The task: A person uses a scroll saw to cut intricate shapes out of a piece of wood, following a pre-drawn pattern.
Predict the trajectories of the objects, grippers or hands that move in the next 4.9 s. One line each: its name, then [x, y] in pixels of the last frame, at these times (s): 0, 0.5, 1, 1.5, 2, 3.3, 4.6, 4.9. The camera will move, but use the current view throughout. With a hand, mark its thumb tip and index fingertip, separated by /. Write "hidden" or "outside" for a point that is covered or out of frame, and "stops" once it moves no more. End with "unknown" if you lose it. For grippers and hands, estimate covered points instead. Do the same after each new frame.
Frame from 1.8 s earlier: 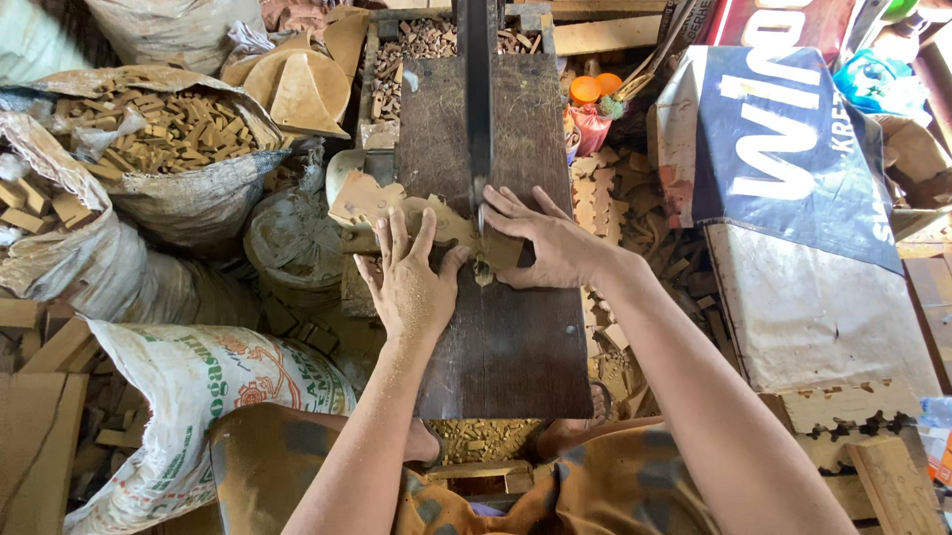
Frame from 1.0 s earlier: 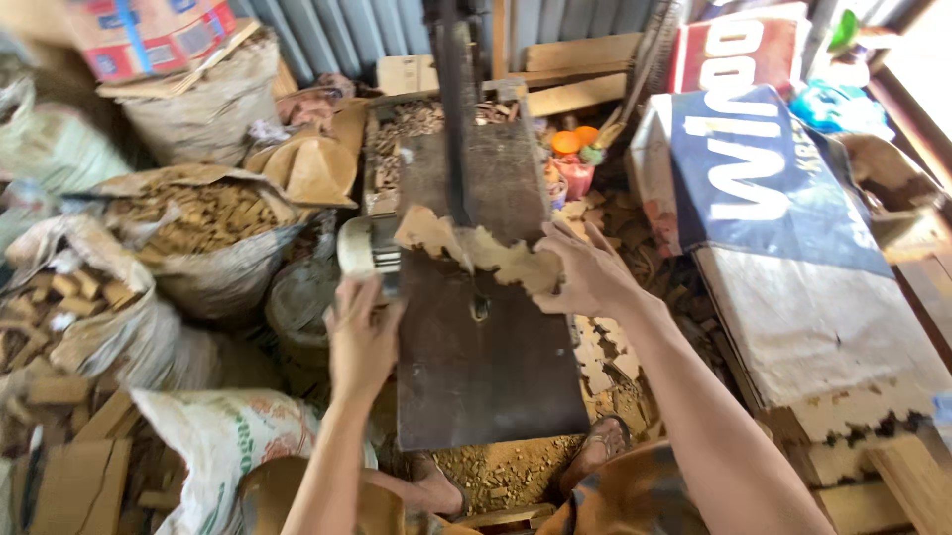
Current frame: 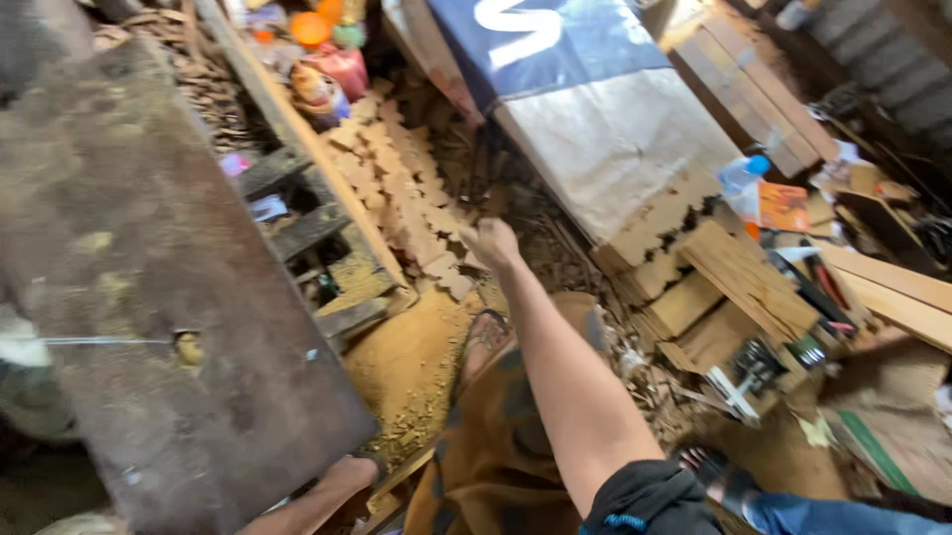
rectangular wood block with drawn pattern: [748, 279] [744, 272] [705, 272] [280, 357] [39, 487] [75, 416] [72, 349] [42, 345]
left hand: [366, 472]/[355, 467] [312, 510]/[311, 482] [193, 534]/[142, 512] [182, 530]/[111, 501] [173, 453]/[114, 399] [169, 422]/[112, 377] [224, 405]/[166, 375] [245, 396]/[174, 376]
right hand: [465, 228]/[484, 227] [738, 282]/[750, 268] [674, 293]/[691, 258] [414, 356]/[356, 274] [246, 420]/[191, 352] [227, 389]/[183, 323] [231, 375]/[157, 292] [209, 406]/[149, 290]

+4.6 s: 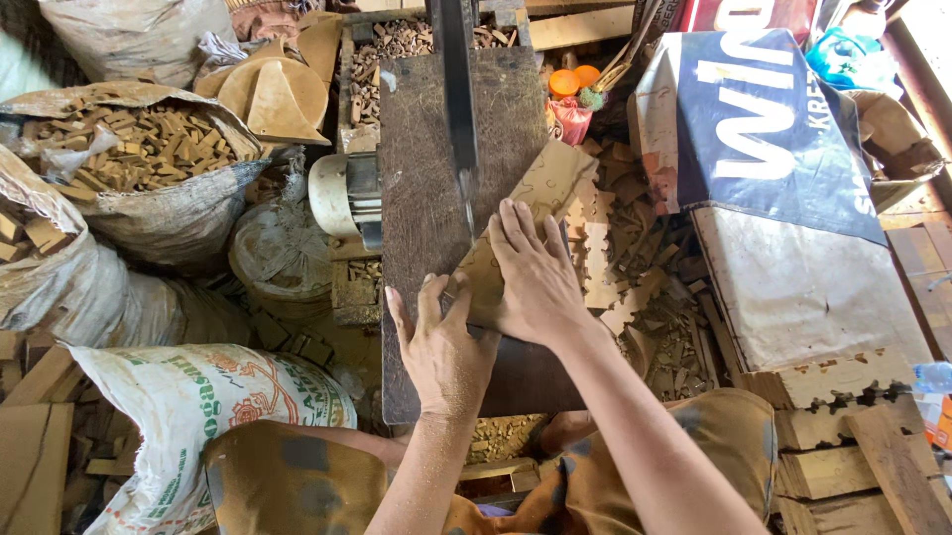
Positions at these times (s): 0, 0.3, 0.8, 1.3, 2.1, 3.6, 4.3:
rectangular wood block with drawn pattern: [519, 230] [510, 219] [498, 209] [492, 204] [489, 200] [462, 190] [429, 201]
left hand: [486, 324]/[469, 280] [509, 325]/[476, 283] [465, 301]/[472, 285] [447, 225]/[441, 207] [476, 220]/[457, 192] [465, 215]/[443, 172] [469, 236]/[445, 198]
right hand: [500, 305]/[495, 220] [477, 318]/[487, 216] [489, 319]/[470, 208] [491, 315]/[467, 210] [490, 306]/[470, 208] [469, 278]/[500, 218] [479, 269]/[481, 201]

